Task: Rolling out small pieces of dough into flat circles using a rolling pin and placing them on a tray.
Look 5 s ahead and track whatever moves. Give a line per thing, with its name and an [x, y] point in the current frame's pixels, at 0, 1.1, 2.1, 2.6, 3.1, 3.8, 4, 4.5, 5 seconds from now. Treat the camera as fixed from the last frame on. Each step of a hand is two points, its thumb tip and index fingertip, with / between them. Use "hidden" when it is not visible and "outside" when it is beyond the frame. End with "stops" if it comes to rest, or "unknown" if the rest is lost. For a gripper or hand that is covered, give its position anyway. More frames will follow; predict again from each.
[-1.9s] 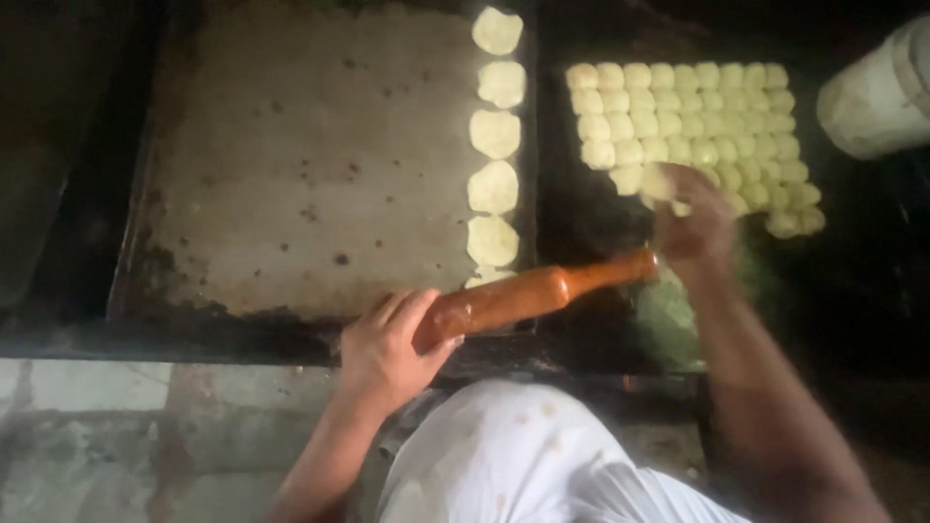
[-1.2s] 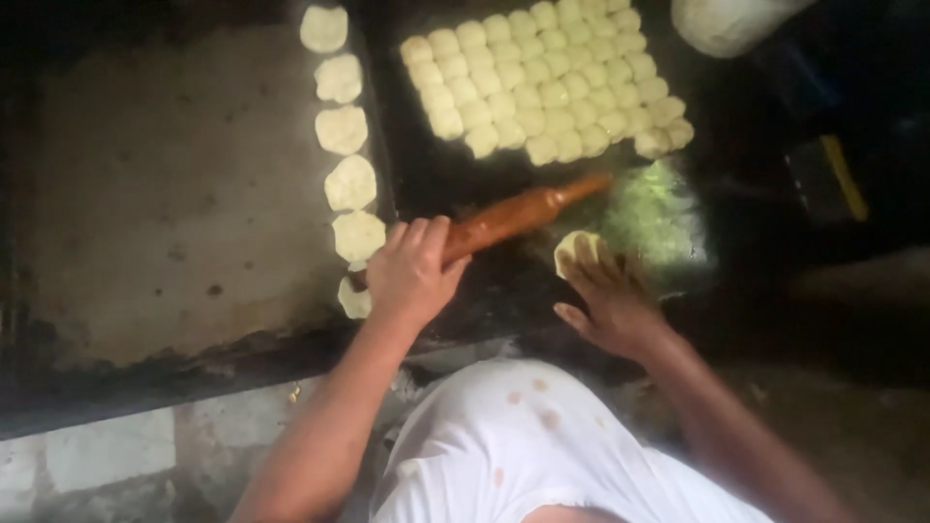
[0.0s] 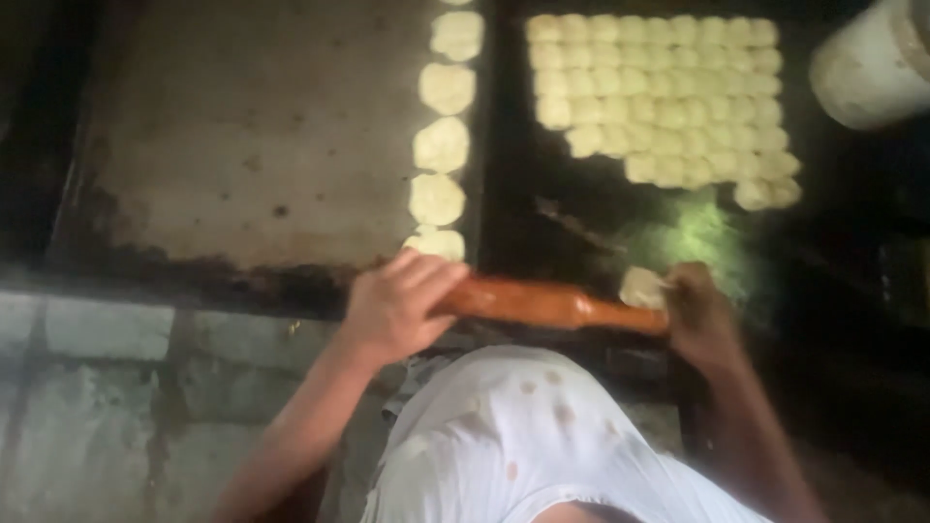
wooden rolling pin: [516, 302] [228, 291] [227, 286] [259, 279] [389, 238] [625, 276] [630, 226] [607, 309] [414, 324]
pale dough piece: [644, 289] [349, 257] [362, 258] stops
pale dough piece: [584, 141] [584, 141] [584, 141] [580, 140] [639, 268] [648, 268] [648, 268] [638, 271] [543, 255]
left hand: [453, 320]/[461, 268] [226, 344]/[168, 328] [224, 337]/[169, 320] [253, 327]/[200, 305] [367, 294]/[325, 258] [584, 283]/[587, 239] [613, 211]/[593, 187] [564, 302]/[585, 272] [365, 359]/[346, 307]
right hand: [671, 292]/[674, 279] [366, 235]/[360, 239] [369, 224]/[362, 213] [573, 167]/[565, 128] [645, 287]/[661, 244] [744, 288]/[745, 268] [744, 232]/[749, 218] [667, 272]/[668, 246] [573, 238]/[575, 219]

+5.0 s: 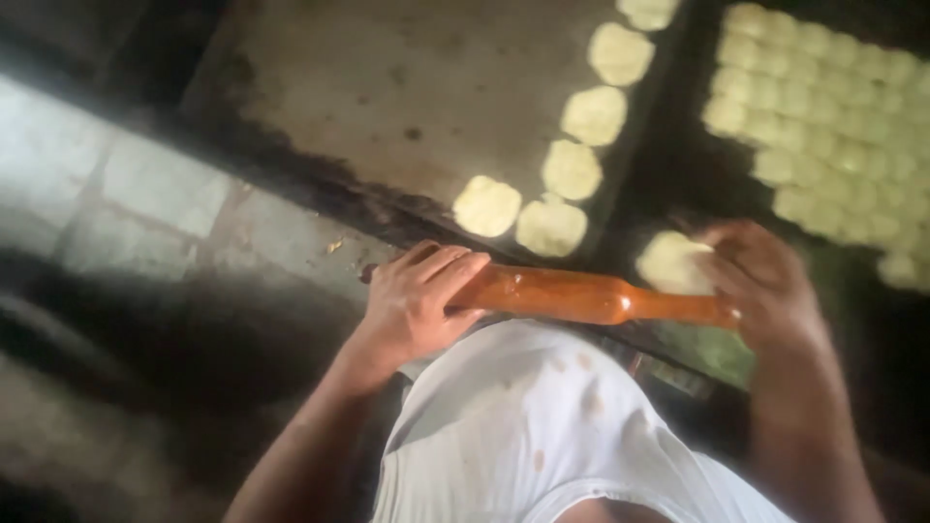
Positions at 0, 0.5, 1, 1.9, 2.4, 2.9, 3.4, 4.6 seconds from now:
wooden rolling pin: [545, 293] [440, 281] [459, 249] [648, 240] [754, 305] [715, 322] [588, 327] [454, 237]
pale dough piece: [673, 263] [508, 149] stops
pale dough piece: [724, 116] [724, 116] [724, 116] [760, 310] [796, 328] [796, 328] [750, 337] [531, 91]
left hand: [478, 312]/[485, 256] [396, 315]/[378, 267] [421, 281]/[396, 235] [602, 271]/[594, 222] [719, 302]/[739, 254] [668, 322]/[711, 288] [522, 340]/[544, 285] [415, 268]/[395, 213]
right hand: [711, 256]/[719, 237] [536, 171]/[536, 166] [562, 145]/[565, 131] [717, 347]/[743, 301] [865, 338]/[867, 332] [813, 337]/[816, 325] [773, 327]/[772, 315] [689, 105]/[694, 79]

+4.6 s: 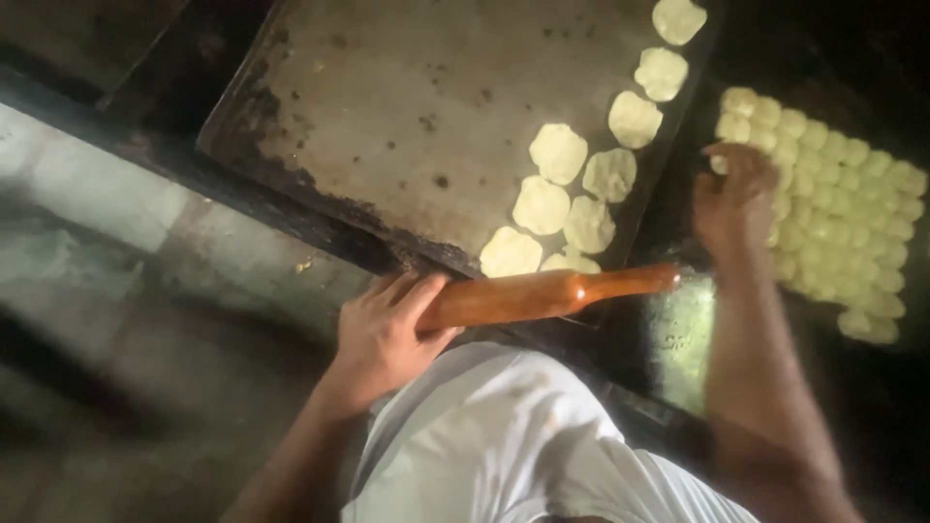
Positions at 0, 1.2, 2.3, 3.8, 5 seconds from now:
wooden rolling pin: [501, 299] [748, 352] [618, 359] [604, 297] [705, 353]
pale dough piece: [722, 161] [780, 351] [706, 327] [571, 96] [571, 96]
pale dough piece: [734, 128] [734, 128] [734, 128] [802, 331] [754, 342]
left hand: [458, 327]/[445, 274] [706, 343]/[726, 299] [543, 371]/[564, 320] [550, 323]/[556, 271] [670, 357]/[702, 323]
right hand: [700, 175]/[705, 153] [852, 394]/[851, 390] [722, 313]/[723, 300] [772, 341]/[800, 311] [776, 377]/[770, 367]

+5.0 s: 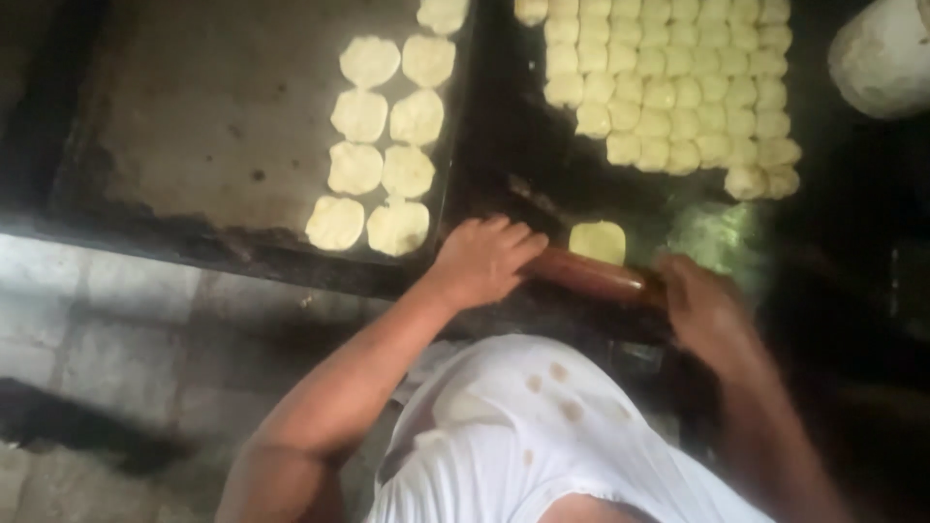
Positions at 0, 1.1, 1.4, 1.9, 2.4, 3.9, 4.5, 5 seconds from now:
wooden rolling pin: [570, 270] [276, 295] [258, 288] [285, 267] [390, 245] [519, 327] [290, 284] [254, 279]
pale dough piece: [597, 243] [361, 18] [370, 23] [384, 23] stops
pale dough piece: [530, 9] [530, 9] [530, 9] [525, 20] [596, 266] [592, 275] [397, 28] outside
left hand: [521, 283]/[539, 240] [245, 332]/[218, 285] [232, 325]/[206, 284] [253, 304]/[224, 260] [357, 288]/[330, 246] [470, 327]/[497, 288] [262, 318]/[232, 271] [231, 316]/[203, 272]
right hand: [662, 274]/[659, 266] [382, 42]/[374, 33] [382, 49]/[381, 18] [520, 44]/outside [615, 279]/[616, 231] [612, 270]/[614, 241] [415, 7]/outside outside

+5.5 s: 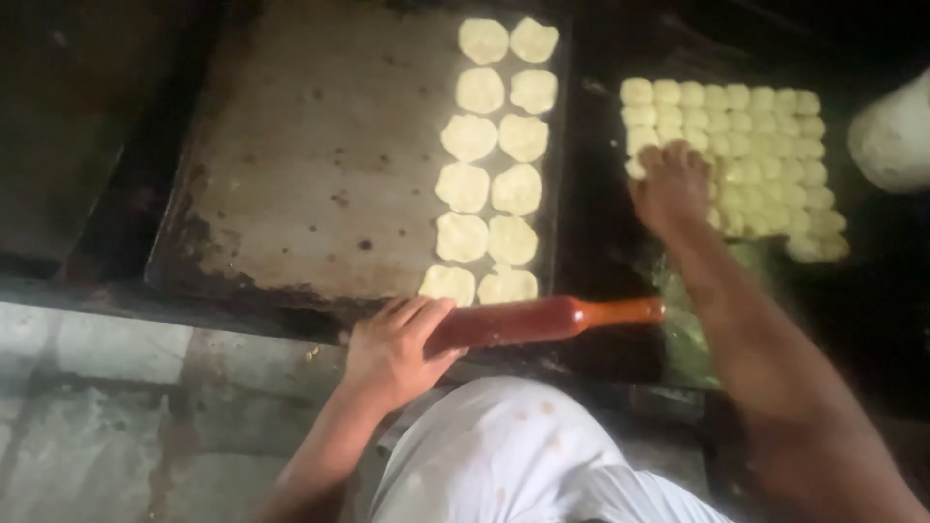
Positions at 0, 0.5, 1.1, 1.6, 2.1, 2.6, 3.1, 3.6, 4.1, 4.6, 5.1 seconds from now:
wooden rolling pin: [504, 323] [561, 325] [623, 328] [604, 318] [611, 297] [692, 321] [697, 312] [668, 384] [475, 305] [259, 362] [249, 371]
pale dough piece: [671, 163] [736, 309] [791, 265] [805, 287] [731, 345] [734, 351] [734, 351] [722, 340] [689, 316] [362, 296] [383, 285]
pale dough piece: [639, 167] [718, 313] [736, 274] stops
left hand: [457, 354]/[450, 308] [525, 361]/[514, 315] [581, 366]/[572, 319] [562, 352]/[550, 305] [568, 329]/[560, 283] [643, 335]/[659, 288] [686, 313]/[673, 279] [612, 379]/[650, 345] [451, 344]/[423, 313] [269, 412]/[212, 407] [253, 418]/[195, 410]
right hand: [639, 186]/[647, 162] [740, 305]/[755, 301] [789, 276]/[817, 270] [815, 294]/[837, 283] [734, 371]/[768, 331] [751, 389]/[747, 367] [796, 317]/[799, 308] [734, 335]/[740, 329] [702, 320]/[703, 298] [403, 308]/[386, 308] [427, 328]/[396, 285]

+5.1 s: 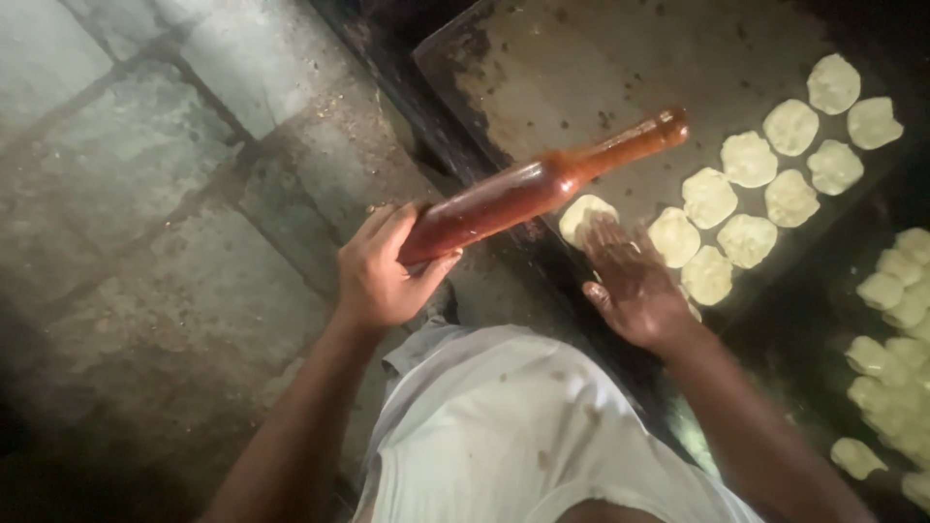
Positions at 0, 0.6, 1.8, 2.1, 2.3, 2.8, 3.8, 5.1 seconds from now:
wooden rolling pin: [487, 208] [492, 188] [682, 249] [745, 313] [768, 341] [845, 430] [763, 495] [588, 273]
pale dough piece: [857, 458] [857, 458] [841, 441] [836, 513] [796, 495] [825, 502] [793, 482] [623, 188]
left hand: [453, 247]/[424, 203] [457, 228]/[431, 182] [631, 264]/[646, 218] [694, 323]/[721, 280] [713, 351]/[743, 307] [781, 413]/[830, 387] [731, 452]/[780, 459] [533, 289]/[535, 240]
right hand: [586, 285]/[589, 229] [602, 206]/[593, 215] [825, 439]/[889, 443] outside/[893, 513] [823, 513]/[858, 497] outside/[840, 507] [823, 495]/[839, 488] [621, 233]/[636, 197]

